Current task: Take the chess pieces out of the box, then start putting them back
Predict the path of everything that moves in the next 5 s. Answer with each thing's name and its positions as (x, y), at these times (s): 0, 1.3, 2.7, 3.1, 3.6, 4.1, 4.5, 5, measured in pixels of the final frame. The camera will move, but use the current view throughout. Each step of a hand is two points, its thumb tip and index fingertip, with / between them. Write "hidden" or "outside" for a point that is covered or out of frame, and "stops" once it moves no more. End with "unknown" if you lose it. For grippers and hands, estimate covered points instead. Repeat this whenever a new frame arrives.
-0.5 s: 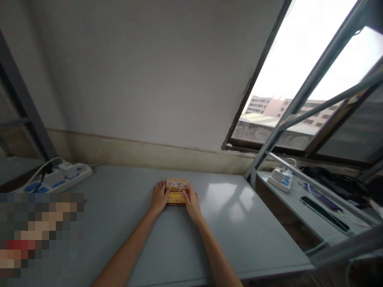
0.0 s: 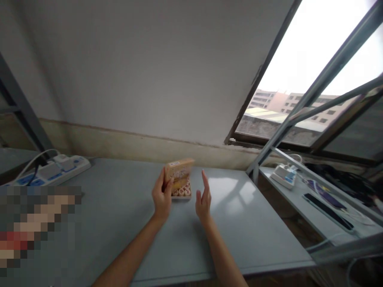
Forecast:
yellow and red box lid: (179, 171) (115, 176) stops
round wooden chess piece: hidden (187, 182) (187, 182) (187, 185) (200, 183) (197, 181) stops
left hand: (170, 183)/(162, 170) (164, 181)/(168, 177) stops
right hand: (199, 193)/(205, 179) (188, 183)/(184, 178) (190, 183)/(186, 180) (187, 188)/(187, 184) (202, 184)/(204, 184) (199, 182)/(205, 177) (188, 194)/(187, 190) (190, 195)/(190, 190)

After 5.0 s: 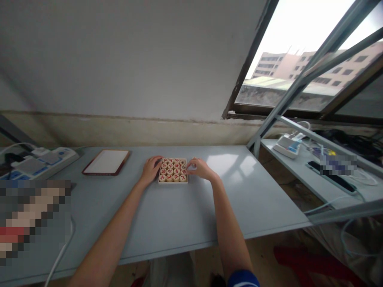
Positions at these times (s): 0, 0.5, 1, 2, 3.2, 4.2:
round wooden chess piece: (187, 167) (202, 164) (218, 161) stops
round wooden chess piece: (185, 169) (185, 168) (197, 169) (218, 165) stops
round wooden chess piece: (183, 178) (183, 178) (183, 178) (190, 171) hidden (219, 170)
right hand: (187, 172)/(186, 168) (187, 171)/(188, 167) (197, 169)/(201, 169) (189, 174)/(190, 170) (209, 161)/(205, 154) (180, 163)/(172, 160)

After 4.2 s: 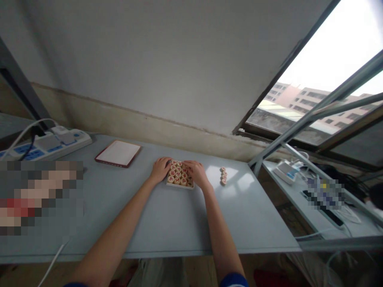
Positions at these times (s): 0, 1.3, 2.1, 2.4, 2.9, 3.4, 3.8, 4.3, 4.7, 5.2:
round wooden chess piece: (185, 165) hidden (220, 168) stops
round wooden chess piece: hidden hidden hidden (186, 167) (190, 168) (222, 172) stops
right hand: (189, 169)/(181, 163) (211, 169)/(203, 162) (185, 171)/(182, 166) (189, 171)/(184, 167) (190, 170)/(190, 166) (224, 171)/(222, 167) (225, 171)/(227, 172) (221, 171)/(218, 168) (191, 175)/(186, 168) (189, 177)/(189, 171)

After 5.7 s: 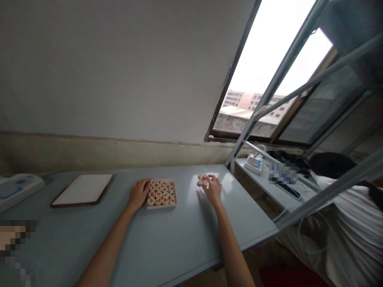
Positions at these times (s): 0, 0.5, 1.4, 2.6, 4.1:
round wooden chess piece: hidden hidden (166, 201) (167, 199) (206, 189)
right hand: (204, 183)/(202, 180) (201, 186)/(199, 183) (211, 189)/(213, 181) (165, 205)/(166, 198) (210, 192)/(213, 182)

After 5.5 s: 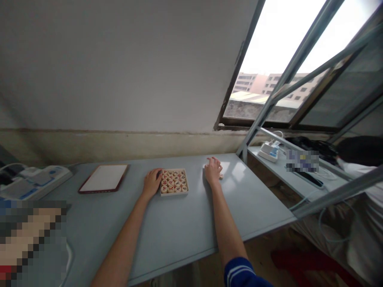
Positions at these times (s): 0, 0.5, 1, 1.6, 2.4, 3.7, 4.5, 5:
round wooden chess piece: hidden (174, 177) (195, 168) (208, 169) hidden hidden hidden hidden
round wooden chess piece: hidden hidden hidden hidden hidden hidden (186, 178) (212, 180)
right hand: (208, 165)/(207, 159) (176, 181)/(171, 175) (195, 170)/(196, 167) (188, 175)/(184, 171) (208, 173)/(209, 168) (183, 182)/(180, 181) (186, 183)/(186, 178) (214, 179)/(211, 176)

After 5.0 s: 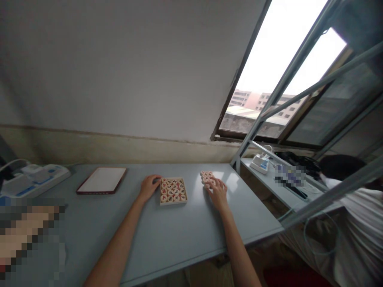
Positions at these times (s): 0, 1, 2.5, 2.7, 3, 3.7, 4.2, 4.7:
round wooden chess piece: hidden hidden hidden hidden (165, 181) (197, 175) stops
right hand: (209, 186)/(206, 183) (167, 182)/(166, 178) (168, 189)/(165, 183) (169, 187)/(167, 180) (165, 188)/(164, 181) (200, 175)/(198, 172) (170, 196)/(162, 190) (169, 195)/(166, 189)

